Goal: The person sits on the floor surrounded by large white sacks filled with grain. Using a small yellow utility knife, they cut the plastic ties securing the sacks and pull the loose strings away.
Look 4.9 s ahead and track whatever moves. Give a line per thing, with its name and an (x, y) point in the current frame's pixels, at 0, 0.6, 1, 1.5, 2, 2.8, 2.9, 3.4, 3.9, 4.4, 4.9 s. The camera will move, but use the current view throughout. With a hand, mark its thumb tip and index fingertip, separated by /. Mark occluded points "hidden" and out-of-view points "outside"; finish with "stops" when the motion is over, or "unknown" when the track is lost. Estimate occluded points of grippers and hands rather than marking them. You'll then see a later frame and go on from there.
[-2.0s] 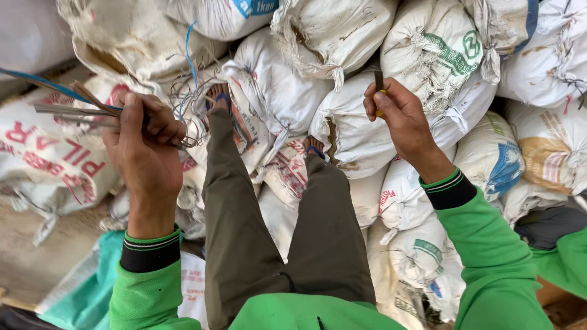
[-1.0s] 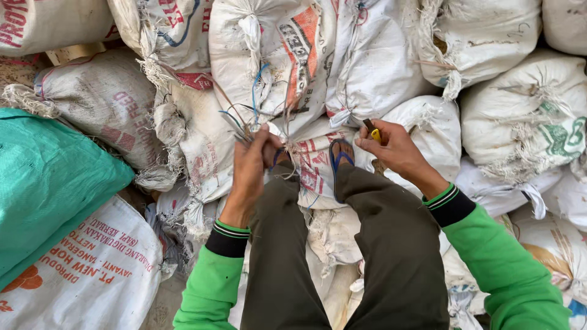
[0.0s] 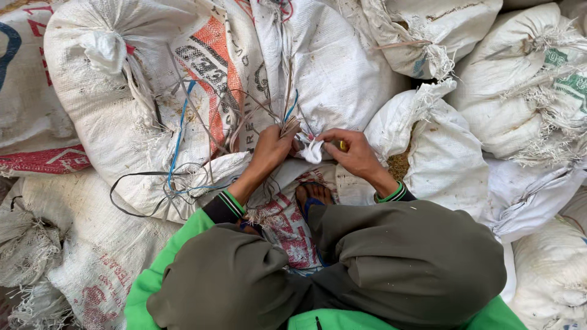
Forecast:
small yellow utility knife: (342, 145) (329, 161) (316, 156) (312, 156) (317, 163) (325, 173) (329, 171) (357, 159) (385, 132) (368, 116) (339, 99)
bundle of plastic ties: (280, 131) (284, 149) (283, 159) (284, 164) (285, 167) (279, 175) (278, 172) (276, 172) (261, 156) (290, 116) (283, 101)
white grain sack with pink and blue ties: (326, 64) (326, 64) (331, 111) (330, 118) (329, 122) (329, 119) (327, 118) (332, 113) (343, 102) (343, 102) (337, 83)
thin gray plastic string: hidden hidden hidden hidden hidden hidden hidden hidden (337, 115) (332, 117) (325, 130)
left hand: (299, 121)/(299, 134) (298, 157)/(295, 148) (300, 168)/(298, 160) (302, 170)/(300, 165) (301, 171)/(299, 166) (297, 174)/(295, 165) (296, 172)/(295, 161) (295, 176)/(292, 172) (281, 147)/(285, 147) (309, 112)/(300, 118) (299, 99)/(297, 103)
right hand: (326, 148)/(319, 140) (312, 161)/(313, 146) (320, 158)/(315, 150) (318, 160)/(315, 153) (316, 166)/(311, 160) (308, 167)/(309, 161) (315, 160)/(316, 156) (334, 148)/(334, 130) (353, 126)/(355, 131) (343, 103)/(344, 104) (317, 100)/(313, 104)

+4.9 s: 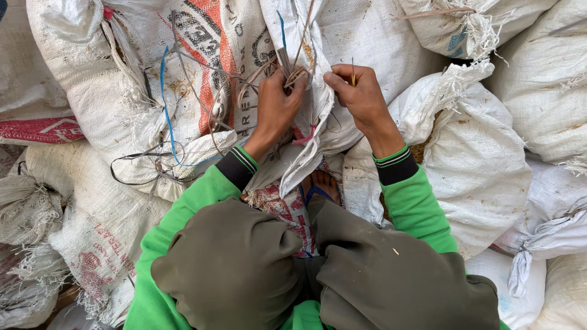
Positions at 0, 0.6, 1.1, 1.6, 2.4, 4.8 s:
small yellow utility knife: (353, 79) (355, 79) (359, 80) (341, 58) (405, 42) outside
bundle of plastic ties: (289, 78) (269, 67) (188, 50) (278, 61) (258, 54) (200, 113)
white grain sack with pink and blue ties: (349, 60) (346, 61) (344, 56) (345, 50) (333, 55) (327, 63)
thin gray plastic string: (334, 115) (336, 87) (337, 61) hidden hidden hidden
left hand: (306, 76)/(305, 81) (288, 61)/(285, 77) (202, 28)/(211, 23) (301, 55)/(286, 79) (271, 53)/(270, 70) (220, 103)/(221, 110)
right hand: (327, 78)/(324, 83) (328, 79)/(322, 76) (334, 77)/(332, 63) (310, 63)/(308, 58) (389, 27)/(384, 6) outside

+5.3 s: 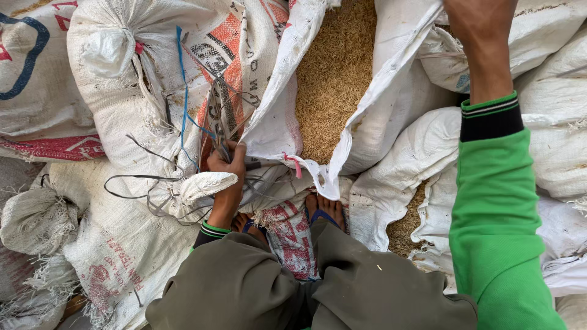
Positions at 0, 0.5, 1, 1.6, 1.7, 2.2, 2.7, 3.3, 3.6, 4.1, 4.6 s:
small yellow utility knife: (360, 18) (279, 11) (363, 22) (383, 156) (450, 152) (332, 197) outside (391, 89) (423, 130) (304, 252) (320, 217)
bundle of plastic ties: (223, 147) (205, 154) (201, 158) (210, 151) (214, 151) (217, 155) (219, 150) (217, 151) (219, 154) (226, 155) (244, 159)
white grain sack with pink and blue ties: (344, 82) (338, 87) (347, 84) (344, 85) (344, 85) (344, 85) (344, 85) (344, 85) (343, 91) (351, 87) (330, 103)
thin gray plastic string: hidden hidden (319, 19) (346, 137) (406, 117) (339, 135) (401, 57) (380, 70) (393, 86) (301, 178) (318, 169)
left hand: (242, 143)/(242, 153) (214, 137)/(223, 157) (212, 138)/(223, 157) (222, 137)/(229, 156) (227, 137)/(233, 157) (230, 138)/(235, 158) (233, 138)/(239, 156) (231, 138)/(236, 158) (234, 140)/(238, 159) (243, 142)/(246, 159) (243, 140)/(285, 155)

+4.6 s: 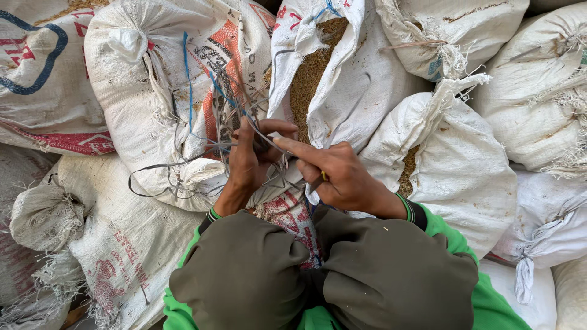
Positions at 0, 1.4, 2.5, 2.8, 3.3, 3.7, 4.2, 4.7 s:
small yellow utility knife: (322, 177) (409, 78) (320, 100) (323, 94) (331, 95) (347, 112) (304, 127) (300, 131)
bundle of plastic ties: (249, 136) (170, 108) (205, 95) (253, 107) (269, 124) (231, 132) (240, 119) (236, 122)
left hand: (248, 117)/(286, 131) (181, 90)/(226, 97) (212, 83)/(254, 99) (273, 103)/(283, 124) (289, 130)/(284, 153) (217, 82)/(275, 74) (255, 91)/(286, 99) (243, 103)/(275, 118)
right hand: (307, 166)/(286, 143) (375, 76)/(365, 56) (283, 97)/(280, 86) (278, 110)/(281, 78) (298, 103)/(290, 105) (297, 117)/(299, 121) (271, 132)/(269, 128) (274, 145)/(279, 150)

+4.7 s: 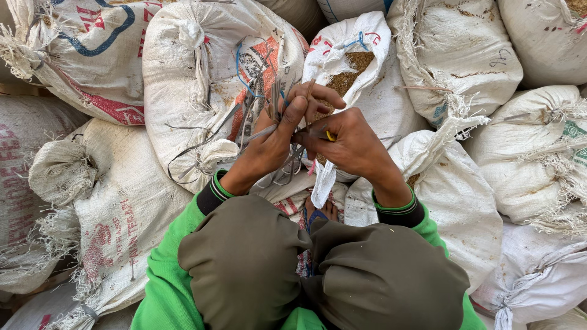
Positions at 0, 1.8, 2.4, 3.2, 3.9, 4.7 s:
small yellow utility knife: (328, 136) (256, 147) (259, 175) (263, 208) (258, 234) (241, 182)
bundle of plastic ties: (280, 115) outside (181, 180) (173, 183) (194, 201) (188, 194)
white sack with orange and black print: (220, 90) (220, 90) (226, 123) (220, 132) (221, 137) (217, 134)
left hand: (298, 95)/(315, 117) outside (200, 174)/(199, 177) (190, 174)/(185, 173) (195, 197)/(200, 184) (201, 188)/(203, 177)
right hand: (303, 144)/(306, 149) (238, 153)/(229, 134) (234, 174)/(227, 161) (248, 203)/(237, 198) (247, 218)/(236, 212) (216, 199)/(214, 183)

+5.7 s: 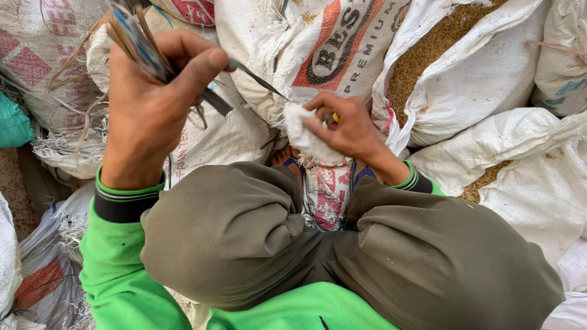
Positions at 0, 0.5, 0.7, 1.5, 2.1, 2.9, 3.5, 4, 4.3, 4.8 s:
small yellow utility knife: (333, 117) (362, 108) (374, 104) (433, 86) (450, 41) (332, 146) (328, 146) (324, 149) (326, 148) (352, 121)
bundle of plastic ties: (160, 69) (283, 67) (249, 119) (268, 105) (276, 93) (273, 57) (270, 33) (257, 39) (278, 45) (83, 17)
white sack with orange and black print: (307, 55) (317, 51) (307, 50) (304, 57) (310, 55) (312, 42) (315, 29) (316, 25) (314, 20) (314, 26)
dark gray plastic strip: (257, 79) (326, 90) (300, 50) (387, 85) (405, 35) (355, 52) (320, 65) (320, 65) (315, 65) (224, 22)
left hand: (222, 58)/(223, 58) (294, 71)/(301, 63) (275, 120)/(252, 121) (290, 109)/(284, 89) (279, 91)/(289, 74) unknown
right hand: (305, 123)/(307, 110) (303, 123)/(304, 104) (305, 154)/(303, 141) (405, 69)/(406, 82) (423, 29)/(436, 6) (329, 152)/(325, 140) (328, 154)/(328, 140) (325, 157)/(327, 146) (326, 155)/(327, 143) (336, 130)/(337, 117)

